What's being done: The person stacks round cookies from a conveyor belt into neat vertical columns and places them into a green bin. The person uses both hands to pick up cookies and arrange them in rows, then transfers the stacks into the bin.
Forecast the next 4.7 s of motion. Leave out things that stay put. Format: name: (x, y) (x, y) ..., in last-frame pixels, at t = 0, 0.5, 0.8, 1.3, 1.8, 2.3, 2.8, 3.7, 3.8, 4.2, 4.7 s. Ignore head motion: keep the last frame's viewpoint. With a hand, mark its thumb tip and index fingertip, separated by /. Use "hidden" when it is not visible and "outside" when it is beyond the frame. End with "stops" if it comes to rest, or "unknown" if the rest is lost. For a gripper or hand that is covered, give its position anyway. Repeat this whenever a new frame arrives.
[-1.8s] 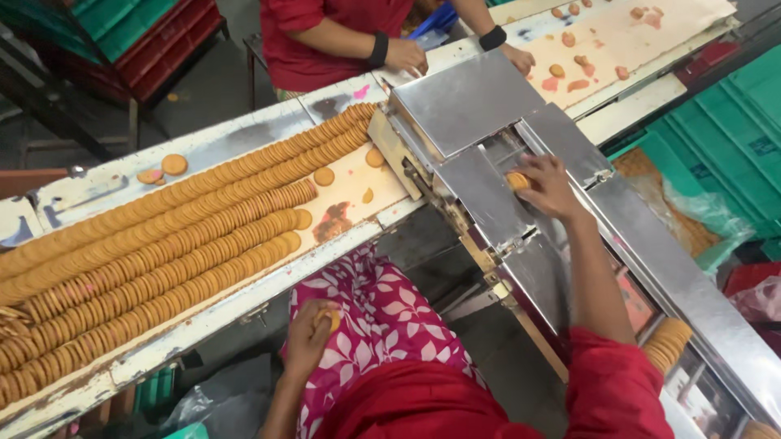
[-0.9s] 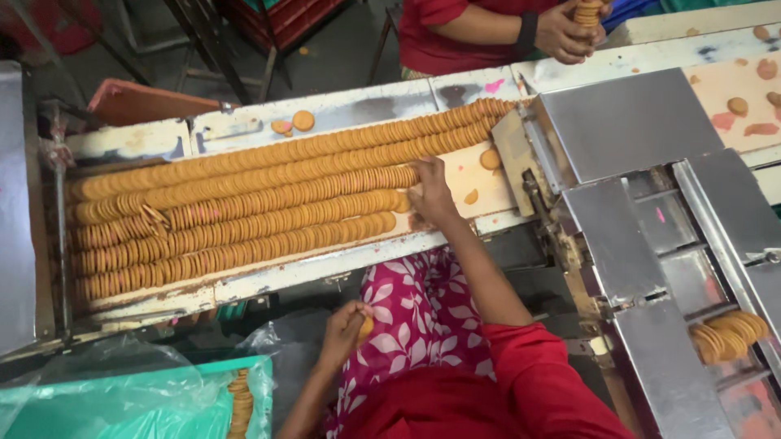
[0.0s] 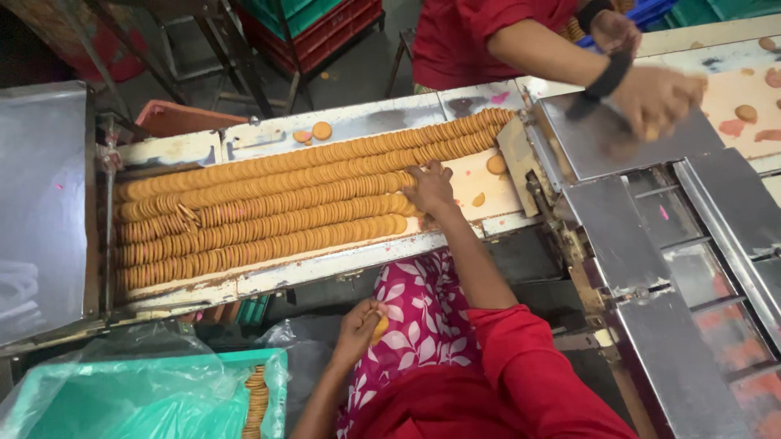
small handful of round cookies: (378, 326) (385, 329) (378, 326) (404, 308) (439, 319) (545, 371) (512, 372) (402, 294) (405, 291) (398, 307) (391, 315)
short stack of round cookies: hidden hidden (411, 176) (525, 142) (695, 285) outside outside hidden hidden hidden hidden
single round cookie: hidden hidden hidden hidden hidden hidden hidden (465, 166) (456, 176) (444, 178) hidden
left hand: (380, 311)/(386, 311) (386, 315)/(392, 315) (378, 313)/(384, 312) (405, 298)/(413, 296) (443, 317)/(451, 300) (554, 349)/(556, 331) (515, 349)/(523, 348) (399, 279)/(407, 274) (403, 279)/(411, 274) (395, 293)/(403, 287) (389, 300)/(396, 296)
right hand: (403, 193)/(406, 171) (395, 186)/(404, 169) (398, 190)/(410, 169) (517, 154)/(529, 133) (652, 288)/(655, 259) (562, 391)/(565, 352) (543, 366)/(548, 348) (460, 176)/(468, 167) (454, 183)/(466, 175) (442, 184)/(441, 168) (419, 215)/(427, 194)

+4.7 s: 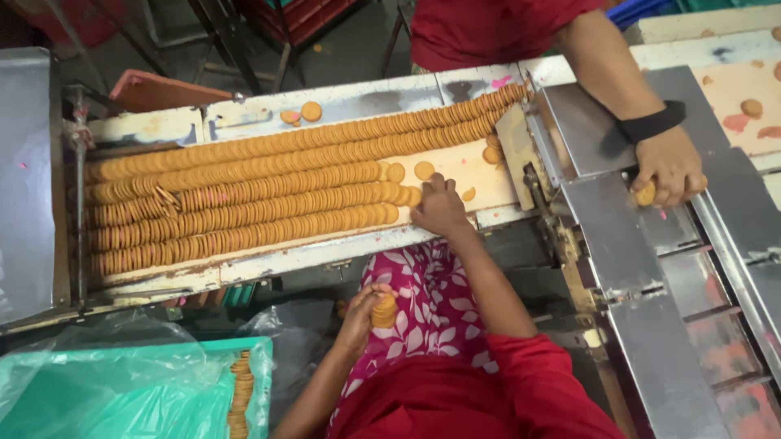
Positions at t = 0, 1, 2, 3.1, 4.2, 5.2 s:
small handful of round cookies: (383, 310) (509, 192) hidden hidden hidden hidden
stack of round cookies: (336, 221) (336, 221) (336, 221) (277, 236) (667, 238) (762, 380)
stack of round cookies: (376, 215) (376, 215) (376, 215) (340, 228) (709, 357) hidden
left hand: (381, 295)/(389, 291) (507, 215)/(510, 182) (487, 314)/(498, 285) (319, 246)/(312, 215) (649, 250)/(653, 217) (466, 232)/(460, 205)
right hand: (415, 209)/(425, 188) (517, 209)/(517, 174) (642, 146)/(645, 128) (324, 244)/(324, 213) (678, 378)/(667, 336) (477, 235)/(470, 209)

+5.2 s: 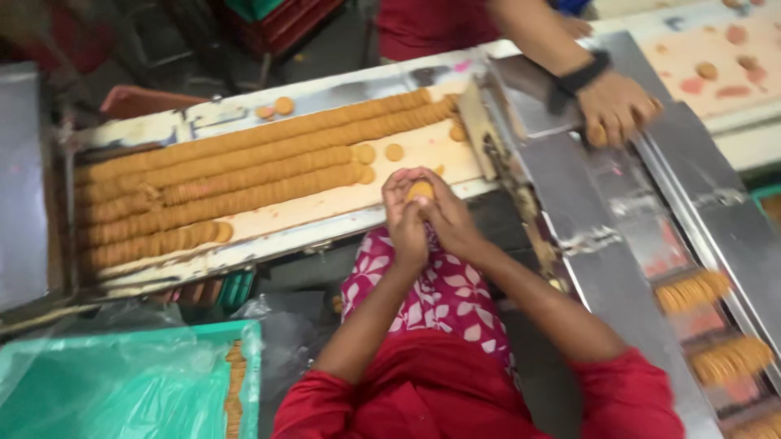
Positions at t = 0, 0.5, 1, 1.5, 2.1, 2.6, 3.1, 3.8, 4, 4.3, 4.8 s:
stack of round cookies: (293, 185) (293, 185) (257, 197) (302, 196) (348, 164) (613, 165) (671, 210) (705, 297) hidden hidden hidden
stack of round cookies: (342, 176) (342, 176) (306, 184) (361, 186) (423, 124) (648, 219) (672, 259) (747, 368) hidden hidden hidden
left hand: (419, 201)/(410, 176) (357, 181)/(344, 157) (254, 214)/(257, 193) (339, 215)/(327, 184) (363, 179)/(348, 151) (593, 183)/(598, 149) (584, 197)/(622, 164) (407, 183)/(418, 178) (350, 196)/(363, 188) (351, 172)/(346, 150) (364, 166)/(355, 143)
right hand: (425, 200)/(416, 177) (381, 188)/(378, 173) (346, 197)/(340, 171) (349, 211)/(347, 181) (421, 147)/(428, 109) (611, 234)/(610, 203) (684, 259)/(680, 212) (426, 186)/(423, 153) (375, 211)/(366, 194) (370, 178)/(364, 168) (375, 167)/(377, 161)

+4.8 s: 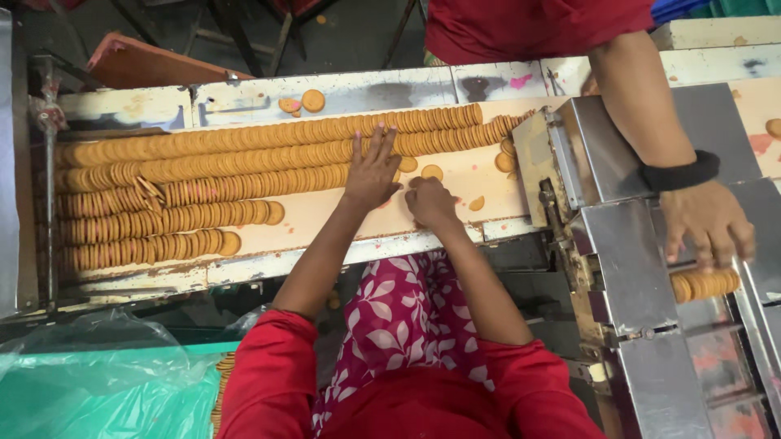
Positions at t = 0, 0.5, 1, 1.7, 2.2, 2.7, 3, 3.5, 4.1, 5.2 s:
stack of round cookies: hidden (290, 185) (290, 185) (290, 185) (290, 185) (289, 191) (311, 204) (318, 190) (313, 212) (736, 320)
stack of round cookies: hidden hidden hidden (351, 182) (354, 192) (333, 187) (356, 191) (368, 181) (376, 205) outside
left hand: (397, 190)/(391, 162) (379, 189)/(378, 173) (354, 199)/(374, 168) (357, 198)/(369, 169) (359, 203)/(362, 171) (274, 198)/(283, 184) (331, 225)/(319, 195) (351, 201)/(338, 173) (344, 226)/(336, 199) (712, 330)/(740, 300)
right hand: (409, 194)/(411, 184) (395, 187)/(388, 170) (378, 185)/(380, 173) (382, 190)/(383, 175) (370, 197)/(375, 183) (364, 205)/(361, 179) (381, 214)/(382, 184) (372, 199)/(370, 169) (365, 225)/(357, 198) outside

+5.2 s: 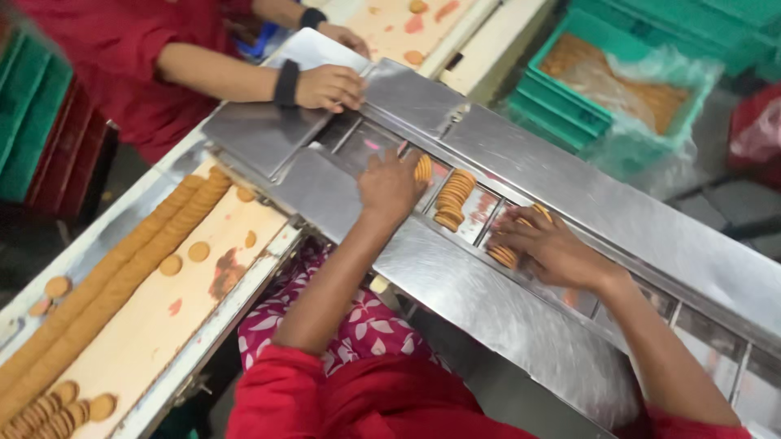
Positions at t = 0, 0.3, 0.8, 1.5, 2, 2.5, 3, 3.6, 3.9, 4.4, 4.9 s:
stack of round cookies: (412, 171) (446, 186) (496, 210) hidden hidden hidden hidden hidden hidden hidden hidden
stack of round cookies: (519, 234) (546, 233) (617, 279) hidden hidden hidden hidden hidden hidden hidden hidden
short stack of round cookies: hidden hidden hidden hidden hidden hidden (112, 401) (106, 414) (104, 420) (126, 407) (187, 352)
left hand: (426, 184)/(417, 152) (434, 210)/(431, 166) (398, 245)/(404, 236) (175, 404)/(182, 390) (123, 437)/outside outside outside outside outside (132, 436)/outside (210, 360)/(169, 350)
right hand: (522, 265)/(490, 242) (559, 233)/(520, 204) (501, 253)/(491, 256) (179, 386)/(172, 382) (194, 352)/(196, 344) (152, 408)/(146, 374) (123, 413)/(110, 386) (120, 427)/(101, 396) (110, 429)/(97, 405) (124, 417)/(116, 396) (200, 344)/(173, 341)

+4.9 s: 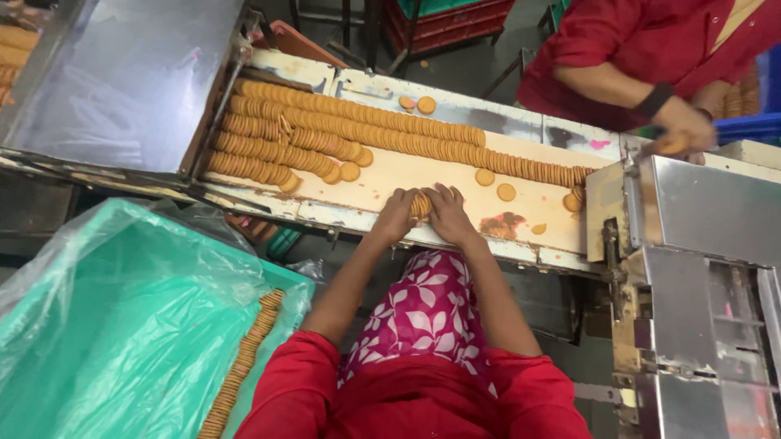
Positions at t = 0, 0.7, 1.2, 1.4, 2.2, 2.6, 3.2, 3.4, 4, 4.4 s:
short stack of round cookies: (420, 205) (406, 207) (411, 204) (415, 203) (429, 207) (527, 229) (755, 332) (759, 344) outside hidden
left hand: (419, 226)/(417, 191) (414, 222)/(401, 188) (398, 227)/(401, 189) (411, 223)/(399, 189) (389, 198)/(364, 180) (389, 200)/(371, 177) (389, 202)/(384, 185) (385, 202)/(379, 186) (403, 212)/(405, 205) (405, 206)/(402, 185)
right hand: (430, 212)/(423, 190) (405, 200)/(410, 186) (408, 201)/(415, 183) (407, 204)/(410, 188) (416, 224)/(422, 200) (505, 245)/(523, 218) (721, 340)/(746, 320) (774, 350)/(774, 337) (738, 357)/(746, 340) (491, 249)/(492, 235)

